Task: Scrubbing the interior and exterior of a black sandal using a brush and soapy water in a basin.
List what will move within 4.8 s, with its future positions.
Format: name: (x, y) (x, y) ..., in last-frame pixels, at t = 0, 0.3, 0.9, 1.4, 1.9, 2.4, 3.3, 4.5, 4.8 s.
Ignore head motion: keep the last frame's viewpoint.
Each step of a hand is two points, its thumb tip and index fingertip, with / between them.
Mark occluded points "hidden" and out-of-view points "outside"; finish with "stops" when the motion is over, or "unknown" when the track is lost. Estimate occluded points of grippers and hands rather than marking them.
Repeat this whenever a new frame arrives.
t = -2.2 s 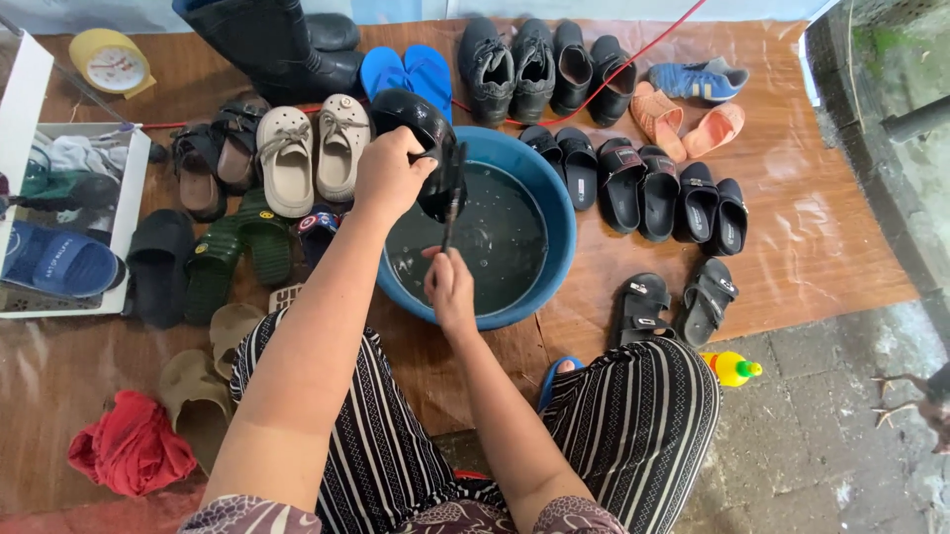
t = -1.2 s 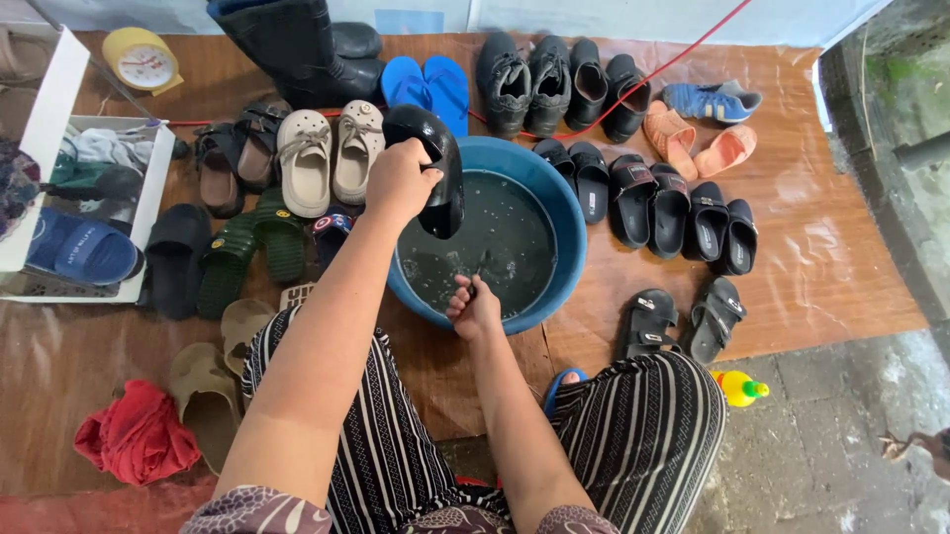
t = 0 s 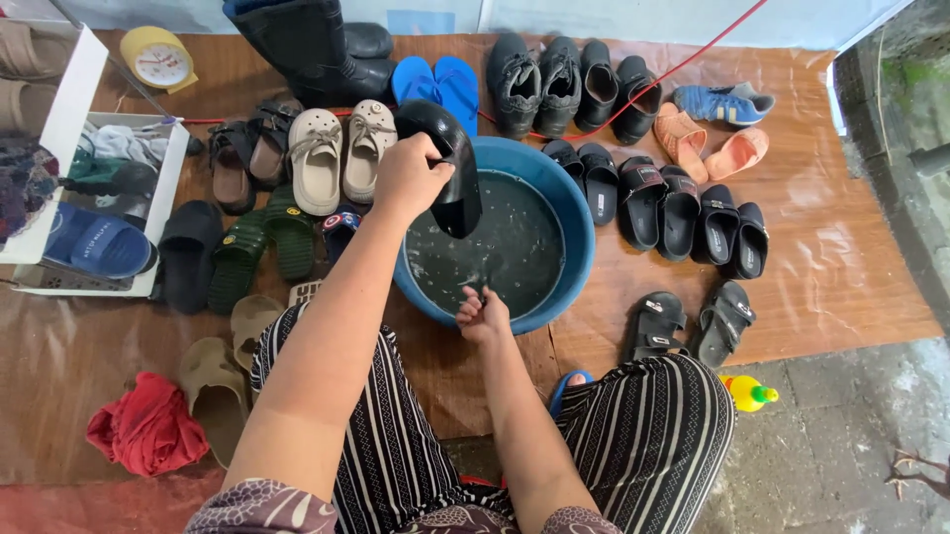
black slide sandal: (450, 166) (439, 167) (443, 156) (445, 153) (454, 163) (466, 163) (486, 226) (537, 166) (540, 168)
dark long-handled scrub brush: (482, 282) (467, 244) (462, 222) (467, 237) (506, 193) (488, 129) (496, 167) (477, 173) (505, 161)
left hand: (446, 169)/(436, 162) (439, 168)/(430, 163) (445, 162)/(432, 157) (442, 152)/(430, 149) (467, 198)/(455, 181) (487, 179)/(472, 164) (490, 177)/(479, 180) (463, 190)/(458, 180) (489, 187)/(487, 175)
right hand: (487, 286)/(468, 286) (463, 261)/(443, 261) (453, 261)/(431, 263) (454, 263)/(433, 268) (502, 244)/(500, 223) (506, 179)/(513, 166) (491, 215)/(508, 210) (553, 196)/(559, 195) (546, 200)/(553, 207)

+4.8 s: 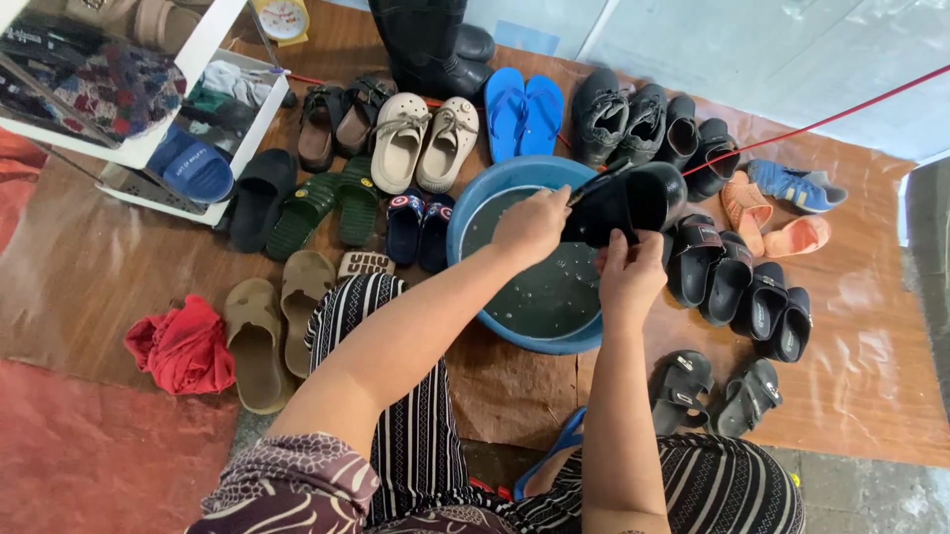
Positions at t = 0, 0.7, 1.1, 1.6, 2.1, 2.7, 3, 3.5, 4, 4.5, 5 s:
black slide sandal: (623, 203) (633, 203) (636, 206) (627, 210) (617, 219) (616, 217) (570, 228) (604, 225) (620, 229) (626, 237) (637, 241)
dark long-handled scrub brush: (586, 188) (548, 194) (580, 188) (581, 189) (597, 210) (583, 191) (574, 203) (597, 238) (582, 230) (537, 264) (504, 288)
left hand: (565, 209)/(564, 197) (528, 215)/(522, 201) (559, 219)/(554, 201) (560, 217)/(558, 197) (573, 224)/(581, 202) (581, 222)/(573, 230) (570, 234)/(563, 239) (574, 252)/(577, 230) (563, 241)/(565, 220) (500, 230)/(494, 233) (490, 274)/(484, 280)
right hand: (621, 234)/(626, 242) (647, 234)/(648, 241) (639, 235)/(641, 239) (623, 242)/(626, 245) (628, 251)/(634, 260) (623, 249)/(625, 258) (593, 257)/(597, 245) (610, 252)/(607, 256) (627, 260)/(621, 269) (639, 272)/(629, 278) (657, 278)/(647, 286)

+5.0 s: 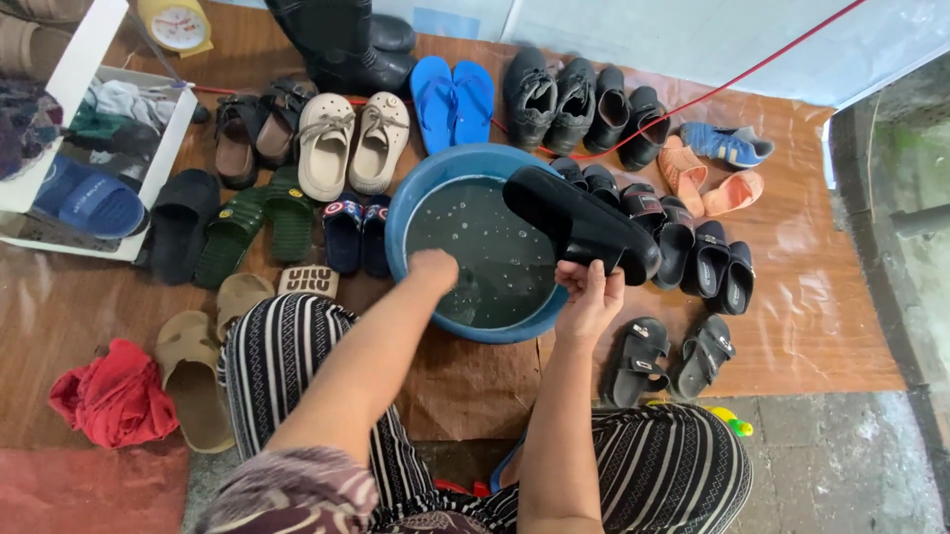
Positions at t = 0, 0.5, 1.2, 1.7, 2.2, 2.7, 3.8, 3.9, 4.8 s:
black slide sandal: (582, 224) (556, 225) (561, 225) (565, 227) (561, 226) (548, 229) (542, 237) (535, 236) (558, 235)
dark long-handled scrub brush: (459, 282) (512, 218) (529, 231) (508, 218) (501, 206) (510, 215) (524, 224) (539, 245) (491, 214)
left hand: (442, 269)/(438, 276) (487, 233)/(488, 228) (492, 247)/(507, 223) (479, 236)/(490, 213) (478, 221)/(482, 208) (476, 227)/(487, 209) (495, 232)/(503, 216) (509, 248)/(524, 229) (460, 225)/(468, 213)
right hand: (604, 260)/(596, 268) (568, 255)/(563, 261) (577, 259)/(569, 266) (577, 259)/(568, 267) (572, 258)/(565, 264) (558, 257)/(551, 261) (549, 256)/(544, 258) (551, 256)/(545, 259) (573, 260)/(566, 262)

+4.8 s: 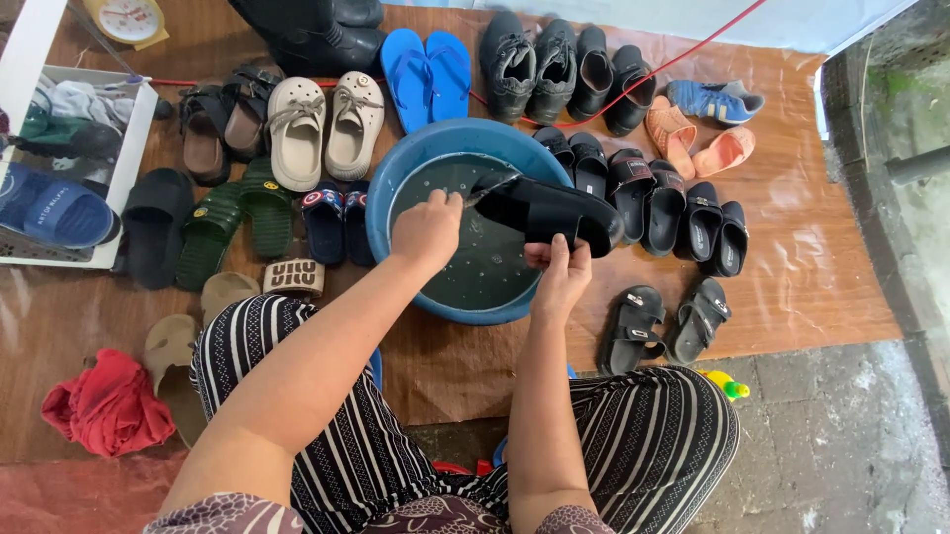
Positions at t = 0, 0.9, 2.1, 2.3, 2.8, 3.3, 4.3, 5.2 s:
black slide sandal: (546, 212) (548, 212) (532, 225) (530, 226) (532, 227) (532, 225) stops
dark long-handled scrub brush: (477, 196) (492, 203) (527, 217) (519, 214) (531, 219) (533, 221) (518, 215) (486, 189)
left hand: (446, 209)/(453, 197) (465, 222)/(470, 208) (485, 229)/(495, 220) (478, 232)/(490, 216) (493, 234)/(504, 219) (490, 236)/(503, 223) (489, 231)/(492, 216) (464, 211)/(465, 205)
right hand: (564, 238)/(557, 239) (565, 240)/(561, 243) (524, 247)/(528, 237) (523, 247)/(528, 236) (524, 247)/(528, 236) (526, 244)/(528, 235) (537, 243)/(540, 233) (546, 244)/(546, 237)

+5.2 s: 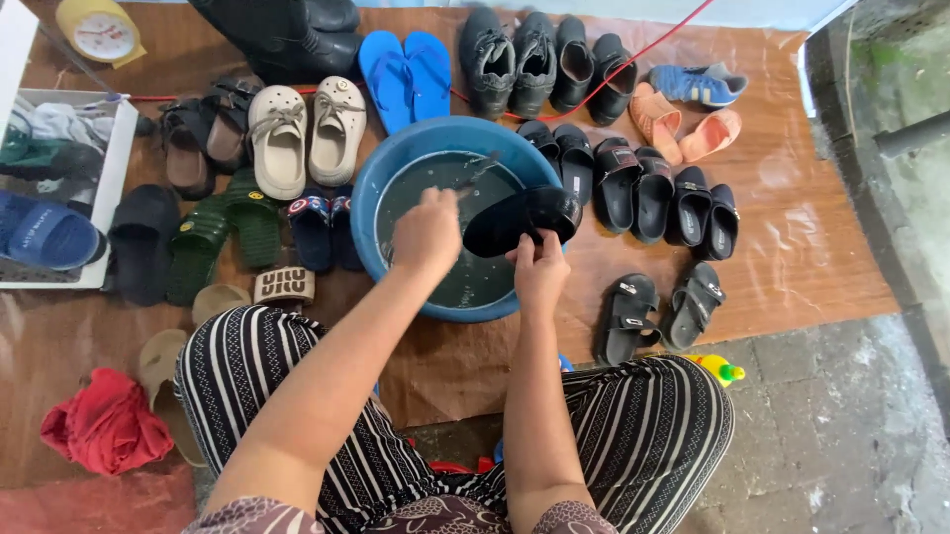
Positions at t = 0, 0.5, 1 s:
dark long-handled scrub brush: (466, 187) (498, 218) (507, 222)
left hand: (445, 210)/(446, 204) (478, 244)/(476, 231) (487, 248)/(488, 234)

